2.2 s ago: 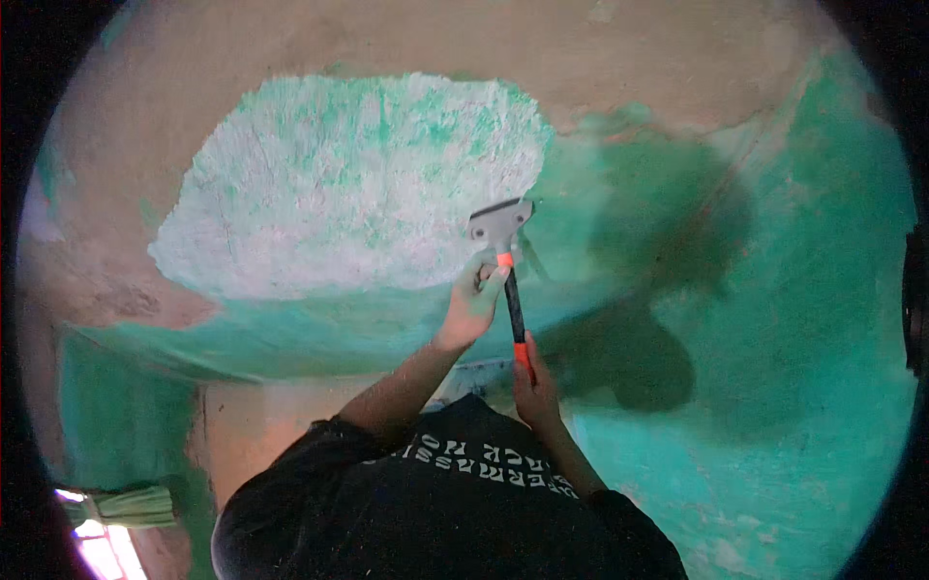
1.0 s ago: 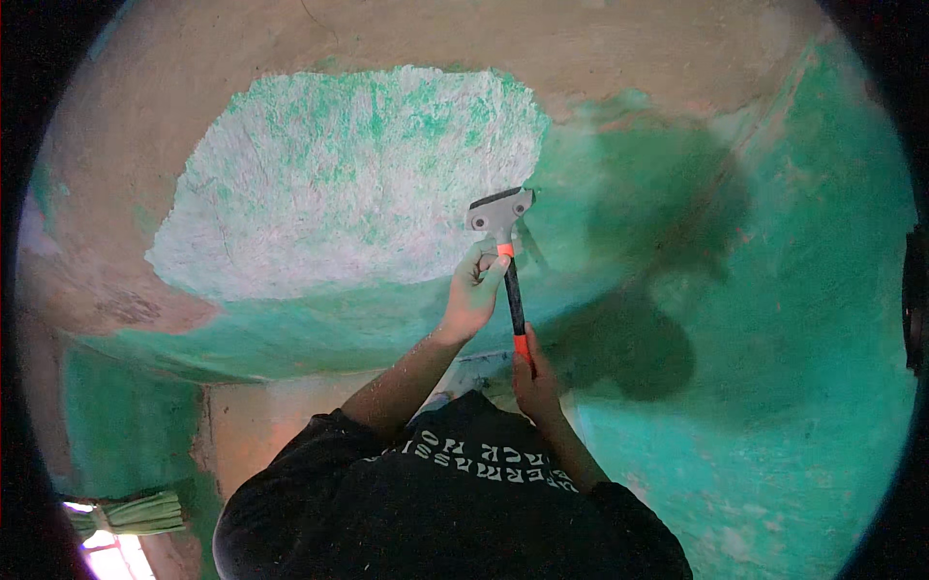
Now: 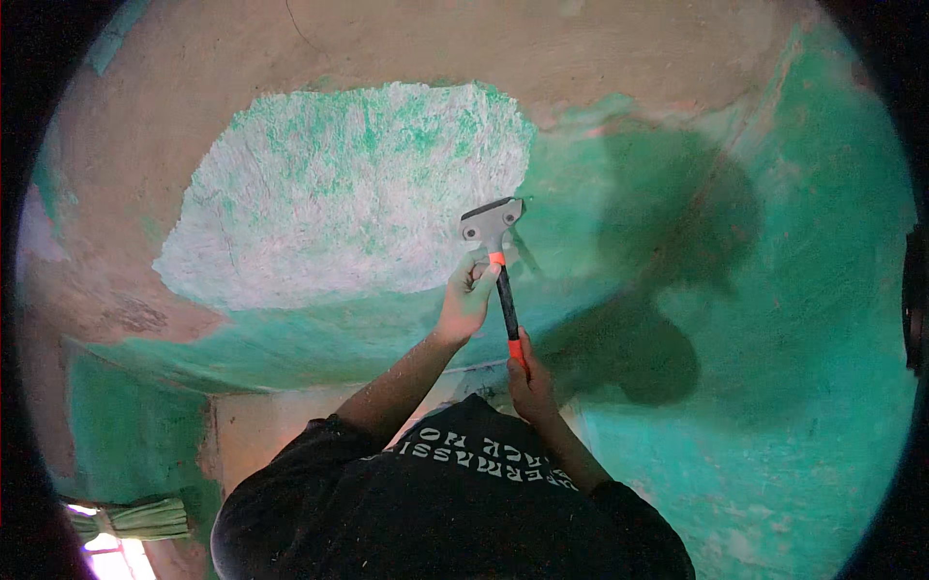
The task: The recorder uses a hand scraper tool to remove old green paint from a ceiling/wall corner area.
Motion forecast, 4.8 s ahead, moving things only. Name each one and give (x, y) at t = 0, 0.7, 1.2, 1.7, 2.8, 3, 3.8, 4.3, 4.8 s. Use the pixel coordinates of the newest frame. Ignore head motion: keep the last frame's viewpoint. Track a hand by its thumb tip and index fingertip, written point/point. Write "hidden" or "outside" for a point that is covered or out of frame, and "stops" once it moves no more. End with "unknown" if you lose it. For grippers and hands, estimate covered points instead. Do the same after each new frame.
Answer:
long-handled paint scraper with grey head and black-orange handle: (502, 278) (501, 275) (505, 277) (538, 269) stops
left hand: (497, 267)/(500, 259) (497, 263)/(499, 253) (497, 268)/(499, 258) (536, 257)/(532, 247) stops
right hand: (511, 361)/(519, 331) (512, 358)/(521, 327) (514, 361)/(522, 331) (532, 356)/(547, 324) (526, 349)/(534, 323) stops

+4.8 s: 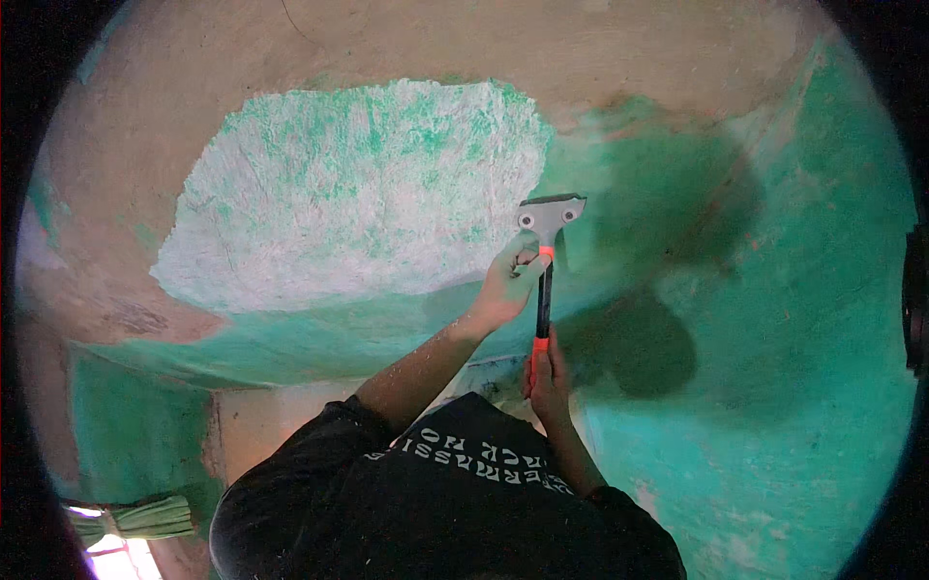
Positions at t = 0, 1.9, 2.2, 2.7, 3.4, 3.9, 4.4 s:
long-handled paint scraper with grey head and black-orange handle: (546, 271) (551, 277) (544, 282) (509, 313) (500, 303) (509, 301) (507, 306)
left hand: (546, 263)/(542, 249) (546, 264)/(546, 250) (543, 270)/(542, 255) (503, 302)/(500, 295) (498, 291)/(497, 282) stops
right hand: (541, 352)/(547, 325) (543, 356)/(548, 329) (542, 357)/(551, 330) (518, 376)/(521, 356) (499, 373)/(512, 354) (509, 369)/(519, 349) (511, 371)/(521, 350)

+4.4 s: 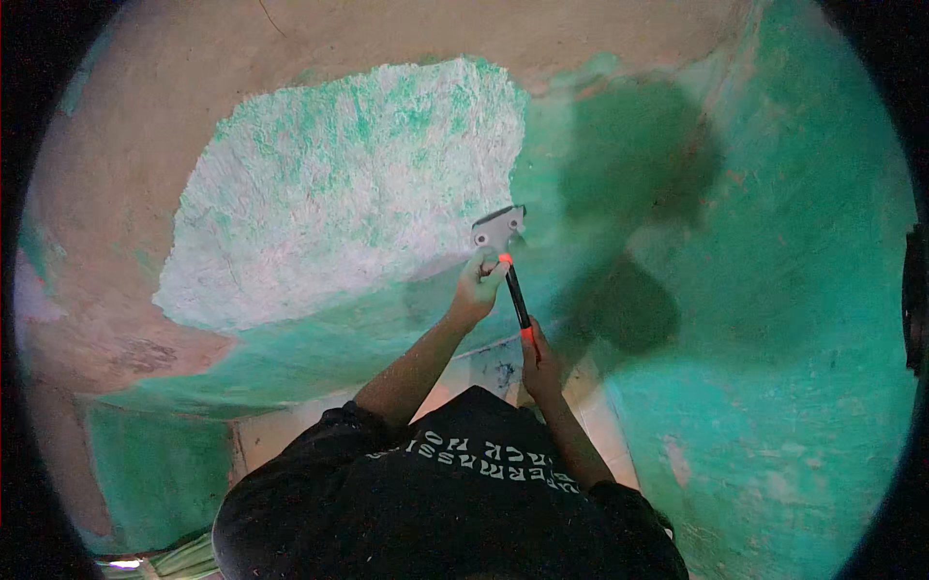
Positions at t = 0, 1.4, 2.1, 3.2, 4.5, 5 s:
long-handled paint scraper with grey head and black-orange handle: (511, 275) (519, 277) (509, 283) (470, 289) (470, 284) (485, 283)
left hand: (505, 266)/(501, 254) (514, 264)/(508, 259) (503, 271)/(499, 265) (460, 277)/(456, 282) (458, 278)/(456, 276) (473, 271)/(470, 271)
right hand: (525, 338)/(531, 318) (534, 338)/(539, 318) (527, 345)/(533, 321) (491, 352)/(498, 326) (492, 350)/(499, 322) (499, 346)/(506, 323)

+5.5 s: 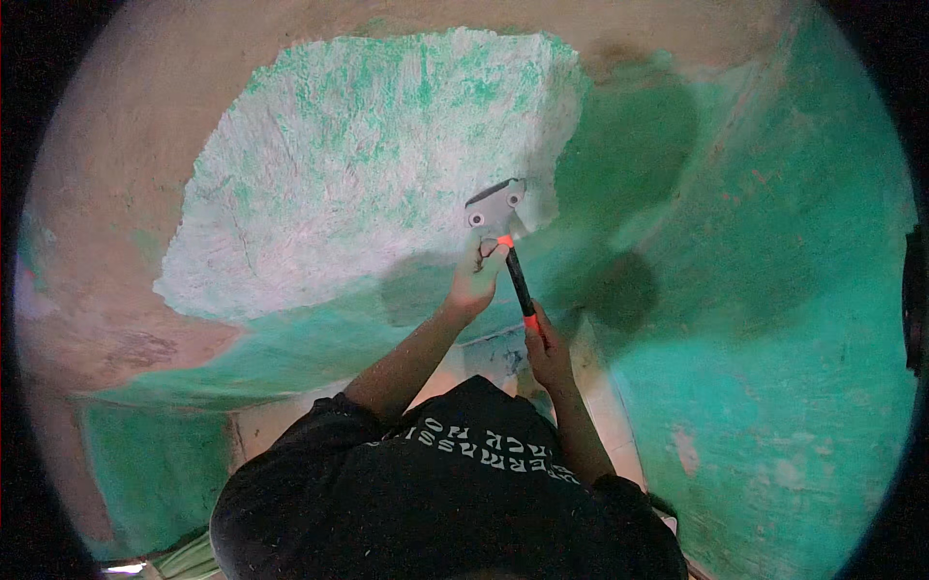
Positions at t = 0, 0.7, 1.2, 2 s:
long-handled paint scraper with grey head and black-orange handle: (512, 260) (480, 273) (472, 271) (541, 288)
left hand: (501, 252)/(494, 254) (463, 263)/(459, 248) (457, 259)/(457, 246) (539, 274)/(535, 269)
right hand: (527, 331)/(532, 307) (506, 342)/(510, 314) (499, 339)/(506, 307) (552, 347)/(557, 326)

